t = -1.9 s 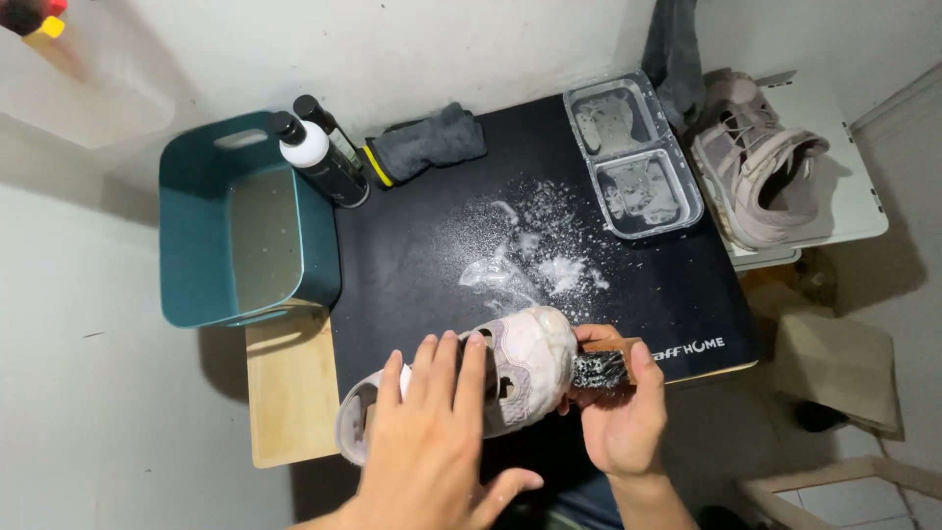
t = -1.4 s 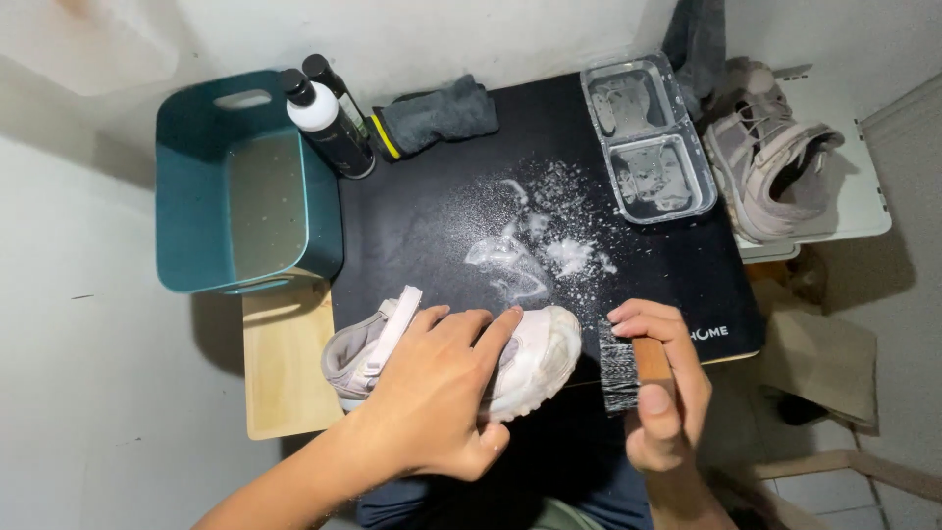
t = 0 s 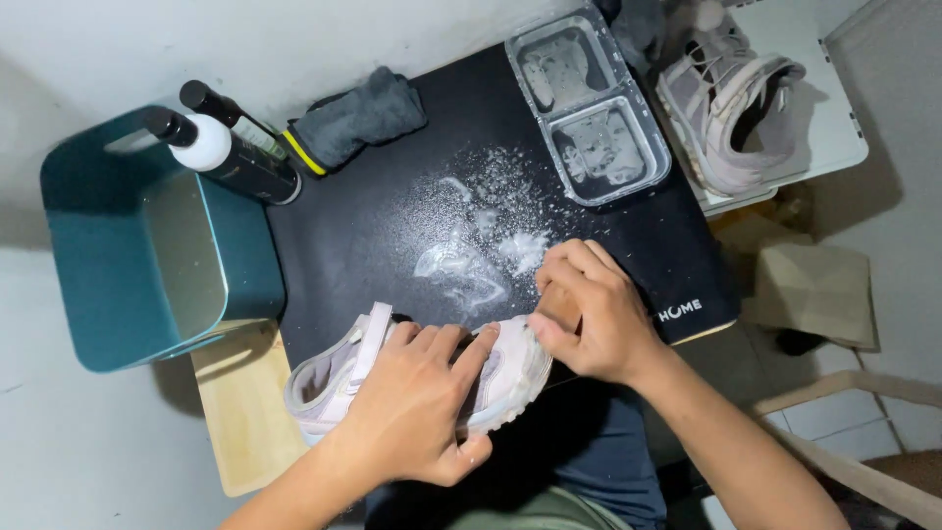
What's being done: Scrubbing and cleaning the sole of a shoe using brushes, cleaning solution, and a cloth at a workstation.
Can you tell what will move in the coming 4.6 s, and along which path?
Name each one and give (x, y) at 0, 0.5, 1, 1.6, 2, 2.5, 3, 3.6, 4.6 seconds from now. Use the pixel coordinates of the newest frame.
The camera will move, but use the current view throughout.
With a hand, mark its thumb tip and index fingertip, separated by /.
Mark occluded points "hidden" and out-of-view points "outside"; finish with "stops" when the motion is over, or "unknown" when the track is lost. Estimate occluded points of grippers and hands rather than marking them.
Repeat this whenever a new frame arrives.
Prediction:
pale pink sneaker: (418, 378) (422, 377) (422, 379) (421, 385) (423, 390) (366, 490) (337, 514) (376, 396) (374, 391)
wooden scrub brush: (561, 305) (541, 466) (571, 313) (556, 415) (574, 360) (604, 348) (554, 370) (577, 315) (529, 378)
left hand: (482, 435)/(491, 330) (489, 437)/(495, 332) (490, 438)/(498, 331) (491, 443)/(499, 337) (496, 448)/(501, 341) outside/(376, 459) outside/(393, 510) (471, 430)/(439, 351) (480, 401)/(456, 344)
right hand: (531, 318)/(541, 291) (577, 528)/(506, 452) (547, 318)/(553, 297) (532, 459)/(536, 390) (552, 380)/(563, 328) (583, 359)/(582, 316) (523, 375)/(543, 332) (570, 331)/(581, 282) (523, 387)/(545, 335)

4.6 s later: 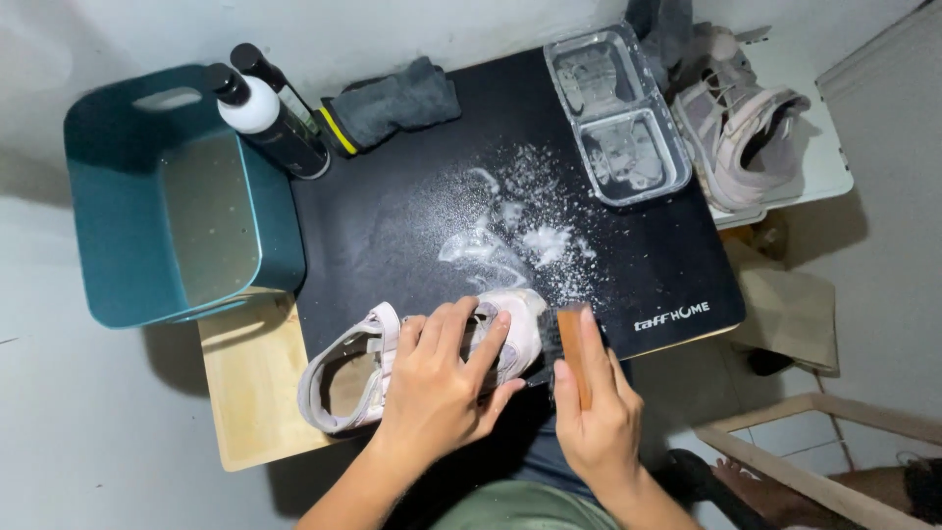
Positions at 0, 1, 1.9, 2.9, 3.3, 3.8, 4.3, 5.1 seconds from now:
pale pink sneaker: (422, 359) (431, 359) (443, 373) (439, 431) (431, 452) (459, 437) (478, 383) (462, 351)
wooden scrub brush: (570, 358) (554, 401) (601, 409) (612, 428) (570, 386) (634, 353) (642, 307) (594, 287)
left hand: (523, 377)/(504, 319) (528, 375)/(507, 317) (530, 413)/(502, 361) (391, 494)/(409, 505) (394, 522)/(416, 519) (426, 511)/(443, 512) (438, 484)/(442, 487) (435, 439)/(417, 439)
right hand: (561, 366)/(588, 317) (542, 417)/(577, 363) (601, 422)/(618, 367) (615, 445)/(632, 390) (559, 402)/(590, 358) (637, 364)/(659, 315) (638, 322)/(675, 275) (598, 304)/(623, 257)

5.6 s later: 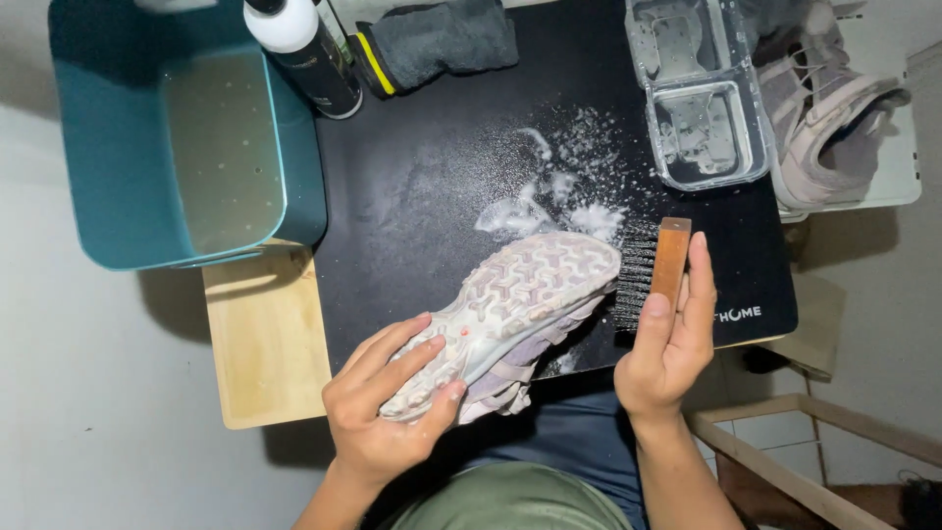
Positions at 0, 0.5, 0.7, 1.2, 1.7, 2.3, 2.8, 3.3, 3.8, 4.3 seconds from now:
pale pink sneaker: (497, 324) (496, 324) (496, 328) (519, 333) (536, 337) (553, 341) (560, 347) (546, 339) (557, 307) (559, 319)
wooden scrub brush: (658, 277) (576, 301) (607, 274) (614, 302) (628, 319) (590, 362) (599, 365) (694, 272) (555, 352) (678, 250)
left hand: (456, 376)/(437, 347) (463, 373)/(443, 345) (466, 379)/(446, 351) (487, 389)/(467, 365) (514, 412)/(494, 388) (528, 428)/(514, 397) (528, 443)/(515, 405) (526, 413)/(468, 311) (513, 393)/(465, 322) (526, 419)/(470, 338)
right hand: (661, 298)/(701, 248) (561, 342)/(595, 281) (600, 293)/(616, 250) (590, 328)/(616, 275) (622, 332)/(621, 298) (583, 379)/(588, 334) (585, 388)/(587, 342) (676, 283)/(707, 230) (540, 380)/(541, 331) (653, 266)/(685, 223)

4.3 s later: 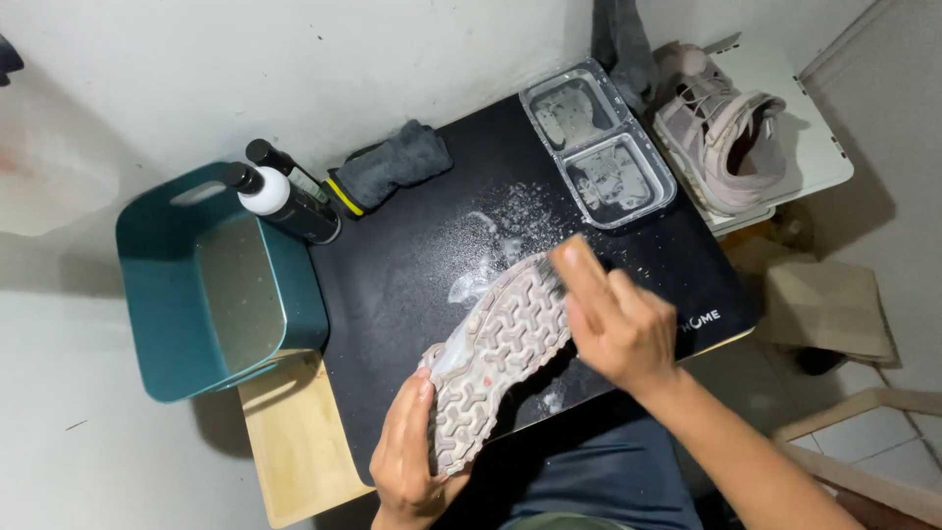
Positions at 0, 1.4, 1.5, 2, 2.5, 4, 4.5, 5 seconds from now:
wooden scrub brush: (583, 277) (558, 285) (578, 248) (490, 367) (521, 327) (482, 385) (547, 293) (593, 254)
left hand: (484, 446)/(424, 387) (481, 447)/(408, 393) (486, 442)/(415, 392) (483, 453)/(408, 390) (490, 437)/(408, 397) (480, 426)/(405, 386) (491, 431)/(403, 386) (494, 440)/(407, 382)
right hand: (574, 294)/(574, 255) (554, 297)/(534, 276) (573, 261)/(572, 215) (491, 392)/(473, 358) (521, 357)/(504, 320) (479, 420)/(455, 382) (544, 320)/(532, 285) (589, 267)/(583, 229)

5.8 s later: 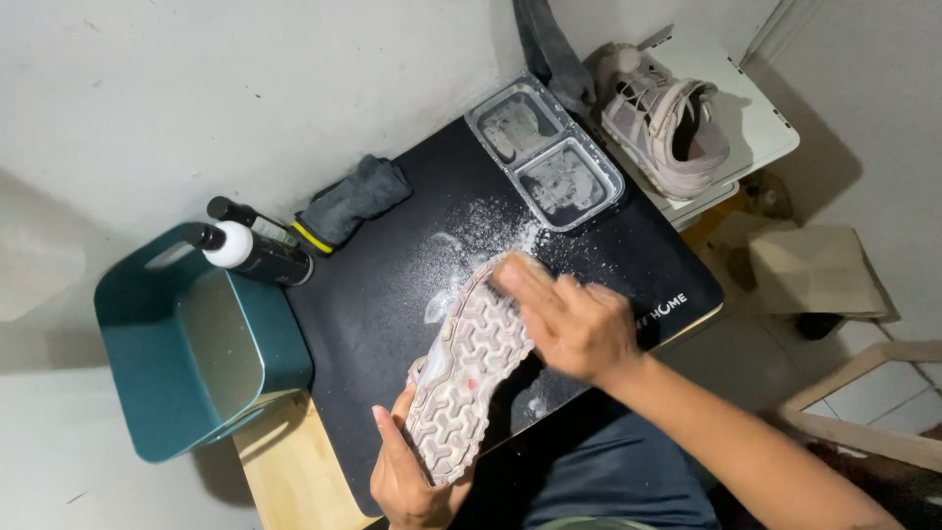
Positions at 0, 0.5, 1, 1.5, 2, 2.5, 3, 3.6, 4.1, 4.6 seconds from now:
pale pink sneaker: (468, 368) (470, 363) (469, 362) (465, 365) (455, 364) (450, 365) (447, 359) (443, 361) (445, 360) (416, 358)
wooden scrub brush: (530, 289) (554, 263) (540, 264) (541, 259) (515, 276) (518, 242) (525, 244) (503, 292) (555, 355) (555, 345)
left hand: (467, 439)/(377, 413) (471, 444)/(376, 412) (471, 454)/(376, 408) (465, 444)/(374, 413) (465, 445)/(369, 412) (455, 456)/(368, 414) (453, 449)/(368, 407) (452, 452)/(364, 410) (435, 446)/(346, 408) (416, 432)/(346, 397)
right hand: (526, 305)/(510, 275) (551, 279)/(538, 244) (539, 271)/(518, 240) (546, 271)/(521, 241) (523, 289)/(497, 264) (522, 256)/(487, 230) (529, 258)/(505, 224) (497, 311)/(481, 275) (570, 378)/(569, 325) (555, 364)/(569, 308)

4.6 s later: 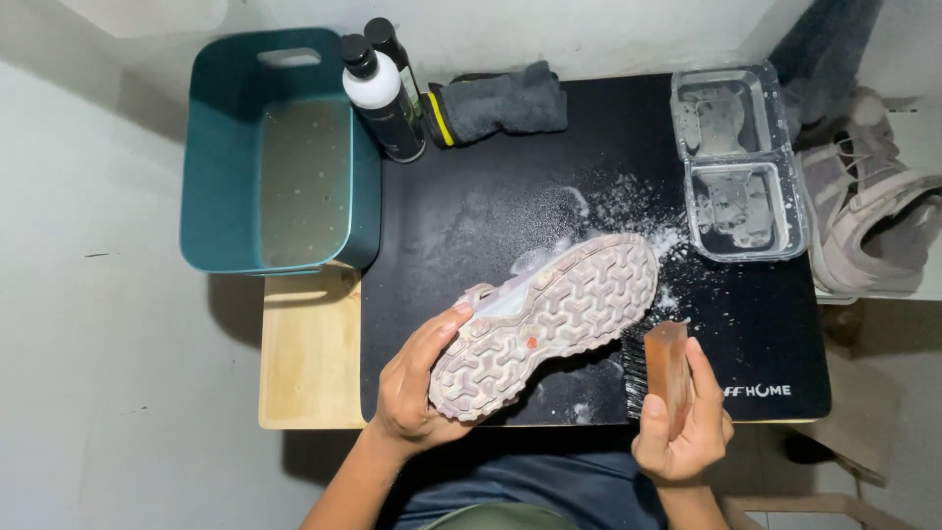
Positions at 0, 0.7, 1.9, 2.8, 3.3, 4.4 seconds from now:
pale pink sneaker: (540, 324) (538, 336) (550, 365) (450, 311) (424, 306) (440, 317)
wooden scrub brush: (658, 375) (652, 284) (651, 133) (622, 98) stops
grey cloth with yellow trim: (496, 105) (496, 105) (496, 105) (490, 116) (576, 259) (627, 327)
left hand: (501, 396)/(450, 327) (482, 438)/(477, 347) (497, 421)/(484, 393) (405, 427)/(383, 366) (391, 444)/(354, 378) (430, 455)/(367, 391)
right hand: (655, 396)/(696, 348) (631, 305)/(689, 262) (656, 154)/(686, 107) (484, 102)/(460, 81) (556, 283)/(554, 275) (652, 359)/(631, 306)

